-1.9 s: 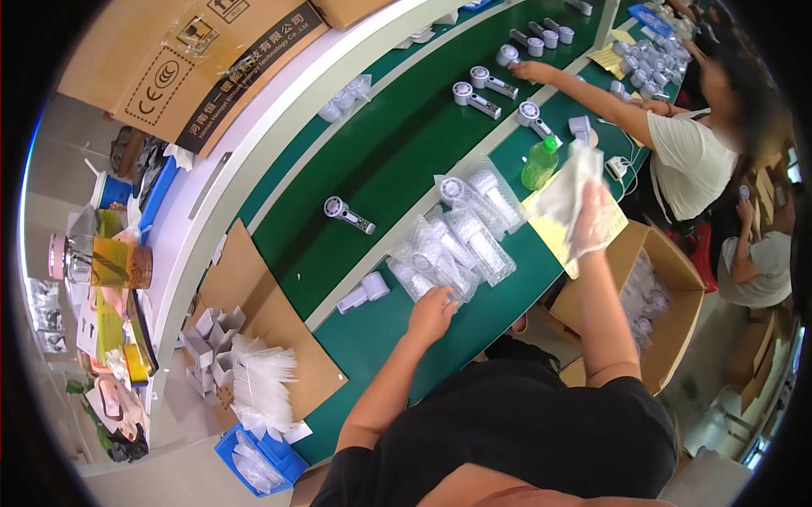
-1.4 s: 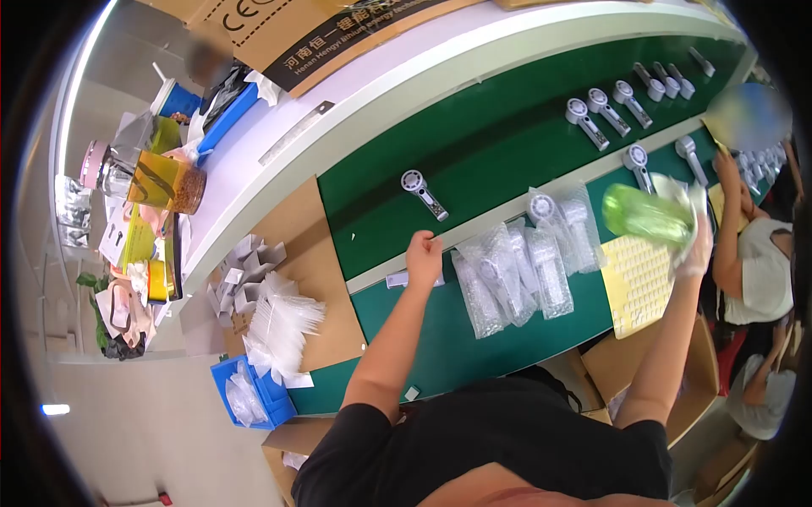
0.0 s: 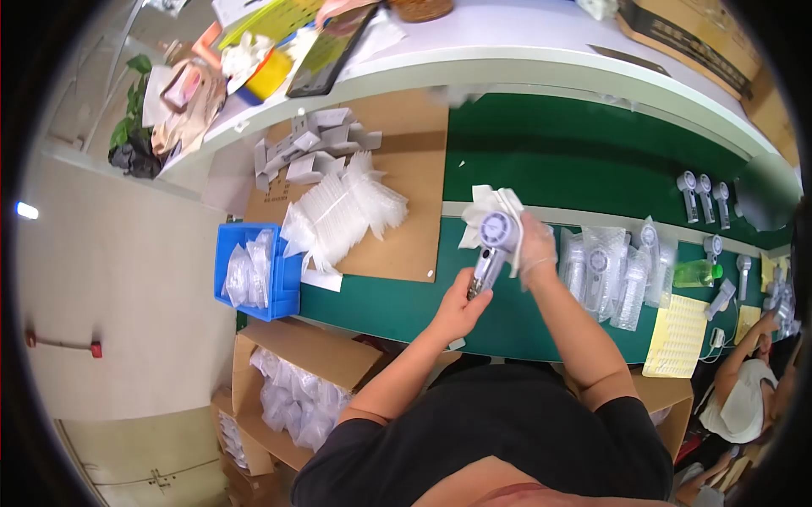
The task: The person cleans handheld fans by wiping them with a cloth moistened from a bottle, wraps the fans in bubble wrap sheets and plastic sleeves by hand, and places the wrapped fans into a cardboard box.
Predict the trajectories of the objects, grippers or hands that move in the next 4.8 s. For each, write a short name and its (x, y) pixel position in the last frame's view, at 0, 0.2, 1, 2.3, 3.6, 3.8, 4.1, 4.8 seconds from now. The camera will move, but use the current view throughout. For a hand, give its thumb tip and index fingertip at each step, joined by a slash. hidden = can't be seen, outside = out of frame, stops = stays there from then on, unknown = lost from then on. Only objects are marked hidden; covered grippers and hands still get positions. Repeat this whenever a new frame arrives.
white wiping cloth: (492, 213) (433, 273) (434, 268) (508, 304) (648, 323) (637, 319) (613, 317) (667, 282)
lavender handheld fan: (491, 251) (449, 242) (435, 248) (495, 296) (643, 318) (644, 305) (647, 296) (644, 281)
bubble wrap sleeve: hidden hidden hidden (447, 278) (634, 316) (636, 299) (641, 292) (640, 280)
left hand: (491, 292)/(484, 275) (450, 278)/(449, 275) (421, 296)/(424, 312) (478, 280)/(477, 281) (643, 376)/(646, 375) (635, 376)/(638, 373) (649, 368)/(652, 363) (709, 272)/(711, 247)
right hand: (517, 224)/(515, 224) (466, 255)/(453, 266) (442, 274)/(441, 280) (510, 304)/(515, 301) (654, 320)/(638, 306) (652, 311)/(636, 297) (635, 301)/(619, 291) (663, 281)/(664, 278)

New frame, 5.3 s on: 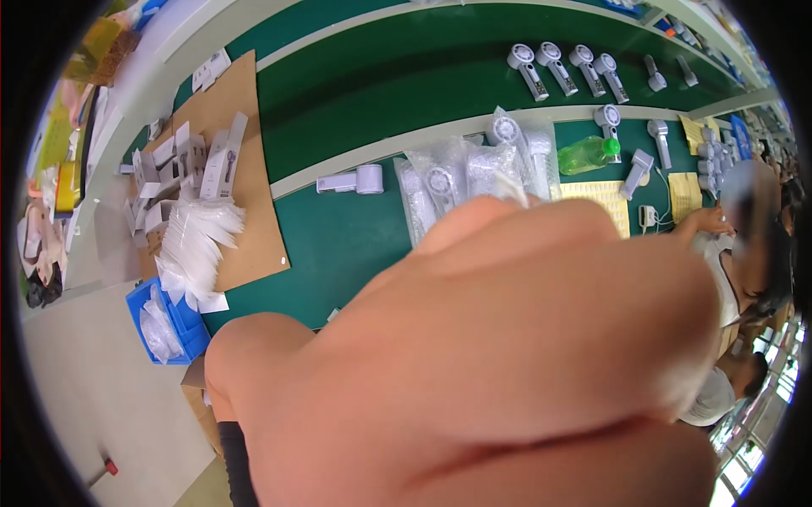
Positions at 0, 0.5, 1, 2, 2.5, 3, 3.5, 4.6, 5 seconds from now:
white wiping cloth: (510, 188) (504, 189) (537, 199) (551, 170) (549, 99) (638, 59) (613, 65) (387, 206) (310, 262)
lavender handheld fan: (488, 175) (485, 177) (505, 197) (489, 173) (494, 192) stops
lavender handheld fan: (612, 76) (612, 76) (612, 76) (612, 76) (612, 76) (612, 76) (605, 66) (333, 206) (261, 266)
bubble wrap sleeve: (488, 172) (485, 175) (506, 194) (489, 172) (494, 192) stops
left hand: (548, 414)/(568, 379) (521, 439)/(516, 423) (529, 467)/(522, 460) (548, 437)/(528, 430) (630, 199)/(569, 136) (349, 115)/(336, 120) (411, 114)/(410, 112) (356, 250)/(377, 186) (275, 291)/(298, 244)
right hand: (523, 192)/(534, 185) (496, 193)/(504, 187) (527, 194)/(514, 193) (538, 165)/(539, 169) (548, 86)/(543, 91) (650, 55)/(644, 59) (606, 80)/(611, 74) (452, 147)/(372, 166) (314, 239)/(312, 228)

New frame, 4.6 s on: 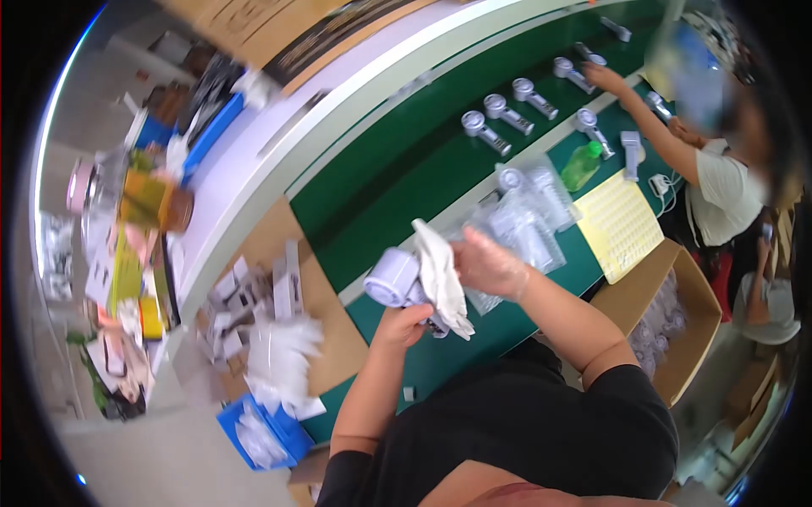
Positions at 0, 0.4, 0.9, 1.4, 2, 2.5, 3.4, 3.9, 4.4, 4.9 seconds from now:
white wiping cloth: (440, 276) (397, 338) (403, 303) (377, 323) (387, 323) (391, 340) (440, 338) (432, 339) (424, 350) (409, 354)
lavender handheld fan: (403, 289) (362, 349) (364, 358) (370, 357) (392, 346) (390, 328) (419, 326) (406, 340) (406, 336) (370, 330)
bubble wrap sleeve: hidden hidden hidden hidden hidden hidden (338, 352) (342, 349) (339, 335) (357, 327)
left hand: (429, 313)/(429, 266) (376, 364)/(383, 327) (379, 374)/(374, 358) (388, 391)/(375, 369) (399, 388)/(396, 361) (401, 376)/(407, 367) (361, 354)/(361, 354) (361, 346)/(364, 349) (370, 363)/(368, 357) (371, 363)/(369, 356)
right hand: (466, 221)/(420, 253) (395, 320)/(390, 313) (434, 280)/(413, 279) (393, 352)/(377, 337) (397, 304)/(385, 312) (389, 344)/(382, 349) (442, 347)/(438, 336) (422, 343)/(432, 339) (418, 353)/(430, 352) (396, 347)/(399, 328)

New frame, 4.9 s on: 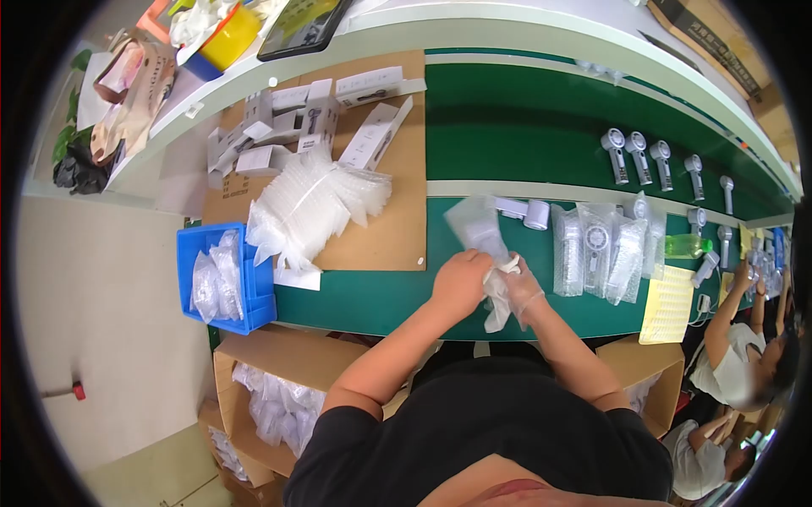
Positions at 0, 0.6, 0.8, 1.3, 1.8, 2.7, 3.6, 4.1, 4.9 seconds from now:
white wiping cloth: (499, 292) (542, 169) (550, 105) (619, 148) (684, 206) (656, 185) (437, 252) (464, 274) (532, 291)
lavender handheld fan: (487, 243) (528, 142) (526, 89) hidden hidden hidden hidden hidden hidden
lavender handheld fan: (615, 155) (615, 155) (615, 155) (615, 155) (615, 155) (594, 207) (463, 244) (480, 240) (542, 265)
bubble wrap sleeve: (478, 231) (524, 134) (522, 87) hidden hidden hidden hidden hidden hidden
left hand: (489, 281)/(492, 272) (398, 265)/(396, 268) (382, 270)/(382, 276) (418, 257)/(413, 261) (552, 221)/(544, 218) (639, 221)/(631, 208) (449, 284)/(457, 288) (361, 216)/(351, 215) (460, 208)/(462, 210)
right hand: (496, 277)/(501, 259) (545, 137)/(544, 137) (538, 78)/(541, 75) (533, 86)/(537, 83) (711, 204)/(698, 186) (655, 197)/(654, 180) (454, 243)/(446, 241) (471, 269)/(469, 256) (547, 285)/(542, 267)

